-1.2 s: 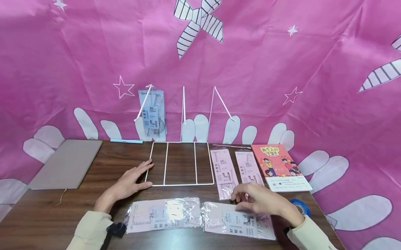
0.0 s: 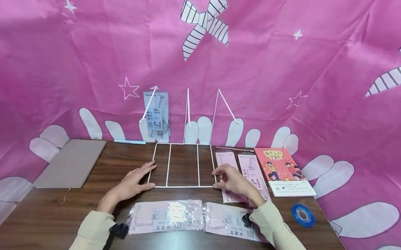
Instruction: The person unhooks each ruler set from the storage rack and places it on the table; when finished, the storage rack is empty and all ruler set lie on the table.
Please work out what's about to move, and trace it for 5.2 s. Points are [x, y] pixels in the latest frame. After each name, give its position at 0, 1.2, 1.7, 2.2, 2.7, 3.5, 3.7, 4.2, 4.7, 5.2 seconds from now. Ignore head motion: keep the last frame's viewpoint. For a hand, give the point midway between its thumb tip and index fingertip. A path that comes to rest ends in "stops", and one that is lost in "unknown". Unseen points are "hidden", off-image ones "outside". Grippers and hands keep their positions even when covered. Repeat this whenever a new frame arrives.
blue ruler set in plastic sleeve: [157, 116] [157, 116] [157, 116] [158, 116] [160, 115] [158, 122] [157, 124] [156, 130] [154, 136] [152, 142]

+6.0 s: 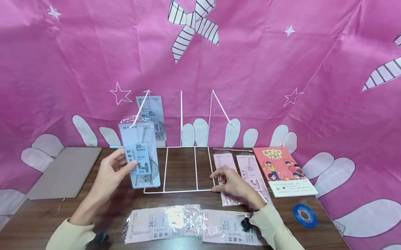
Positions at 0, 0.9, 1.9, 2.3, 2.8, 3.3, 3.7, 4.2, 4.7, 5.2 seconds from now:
blue ruler set in plastic sleeve: [140, 155] [129, 169] [102, 177] [101, 177] [103, 177] [101, 177] [111, 170] stops
left hand: [138, 157] [132, 170] [101, 175] [99, 176] [101, 174] [96, 174] [106, 159] [133, 137] [151, 129] [151, 127]

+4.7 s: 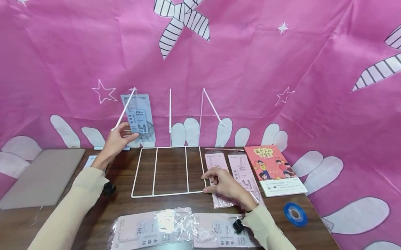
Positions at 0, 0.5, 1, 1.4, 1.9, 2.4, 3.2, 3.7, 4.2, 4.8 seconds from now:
blue ruler set in plastic sleeve: [138, 119] [138, 118] [137, 121] [136, 126] [132, 133] [128, 139] [124, 149] [123, 154] [121, 160] [117, 165]
left hand: [138, 130] [138, 127] [139, 129] [136, 133] [134, 141] [130, 147] [126, 158] [125, 162] [124, 169] [120, 174]

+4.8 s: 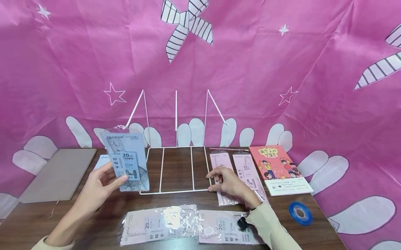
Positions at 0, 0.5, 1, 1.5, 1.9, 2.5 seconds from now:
blue ruler set in plastic sleeve: [127, 162] [118, 163] [111, 165] [121, 175] [123, 177] [126, 179]
left hand: [130, 170] [122, 173] [114, 174] [118, 179] stops

